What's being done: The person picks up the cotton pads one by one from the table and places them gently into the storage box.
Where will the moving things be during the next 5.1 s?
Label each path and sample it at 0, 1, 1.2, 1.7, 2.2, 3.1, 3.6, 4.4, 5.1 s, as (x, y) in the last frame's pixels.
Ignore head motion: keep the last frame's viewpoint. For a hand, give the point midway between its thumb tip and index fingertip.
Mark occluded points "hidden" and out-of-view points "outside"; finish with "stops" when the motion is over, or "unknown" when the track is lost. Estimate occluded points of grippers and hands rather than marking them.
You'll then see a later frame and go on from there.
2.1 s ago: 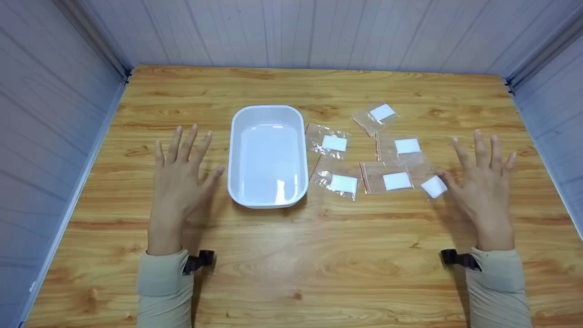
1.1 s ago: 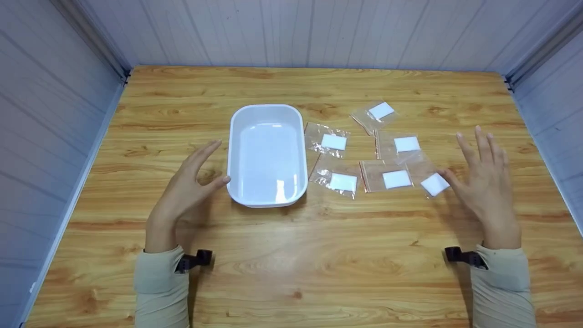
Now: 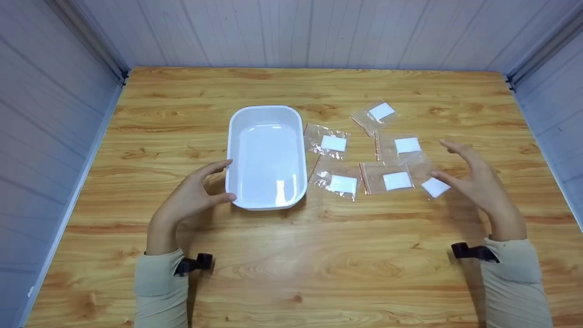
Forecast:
clear zip bag with white cotton pad: (429, 179) (429, 179) (429, 179) (429, 177) (428, 178) (427, 175) (424, 170) (402, 161) (365, 159)
right hand: (434, 156) (415, 152) (413, 153) (413, 154) (413, 157) (429, 152) (431, 151) (415, 143) (378, 143)

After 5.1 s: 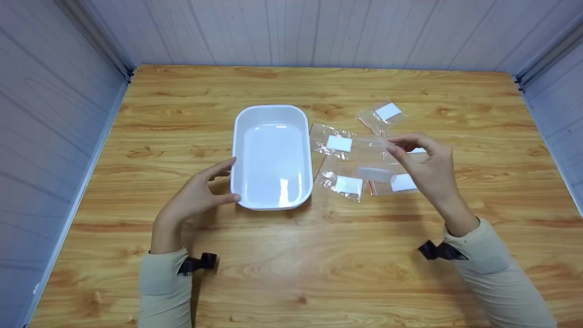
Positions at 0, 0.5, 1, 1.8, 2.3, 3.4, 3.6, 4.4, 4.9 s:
clear zip bag with white cotton pad: (373, 160) (344, 162) (315, 167) (277, 175) (272, 182) (284, 189) stops
right hand: (385, 143) (353, 145) (322, 148) (283, 157) (277, 163) (282, 156) (288, 155) (314, 154) (331, 153)

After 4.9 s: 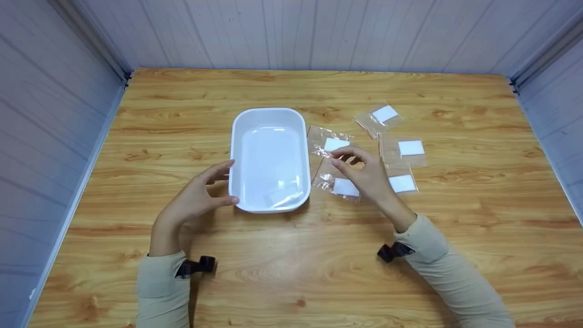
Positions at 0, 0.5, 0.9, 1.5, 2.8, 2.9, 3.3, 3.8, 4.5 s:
clear zip bag with white cotton pad: (397, 180) (397, 180) (397, 180) (397, 180) (390, 182) (390, 182) (390, 181) (387, 185) (388, 188)
right hand: (329, 156) (344, 158) (357, 159) (365, 164) (370, 169) (370, 170) (372, 171) (375, 172) (382, 174)

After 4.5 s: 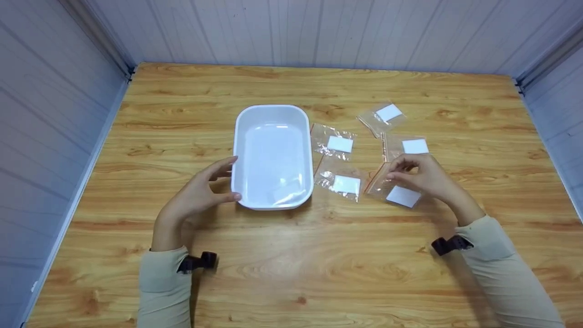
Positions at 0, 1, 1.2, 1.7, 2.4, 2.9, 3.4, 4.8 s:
clear zip bag with white cotton pad: (395, 187) (378, 172) (372, 170) (354, 167) (332, 162) (311, 158) (291, 157) (267, 170)
right hand: (385, 173) (379, 161) (374, 159) (360, 156) (337, 152) (318, 147) (298, 145) (269, 155)

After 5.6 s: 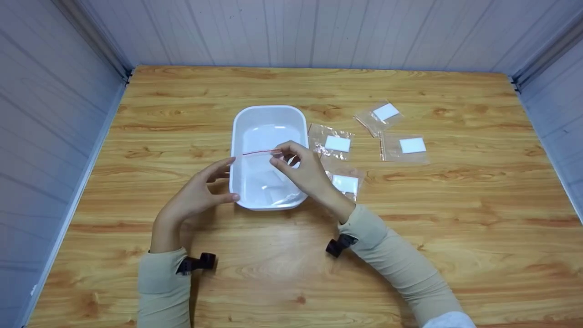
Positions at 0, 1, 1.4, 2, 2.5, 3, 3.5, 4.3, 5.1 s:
clear zip bag with white cotton pad: (266, 171) (278, 165) stops
right hand: (268, 155) (306, 134) (314, 139) (319, 147) (320, 159) (317, 163) (317, 169) (325, 164) (336, 156)

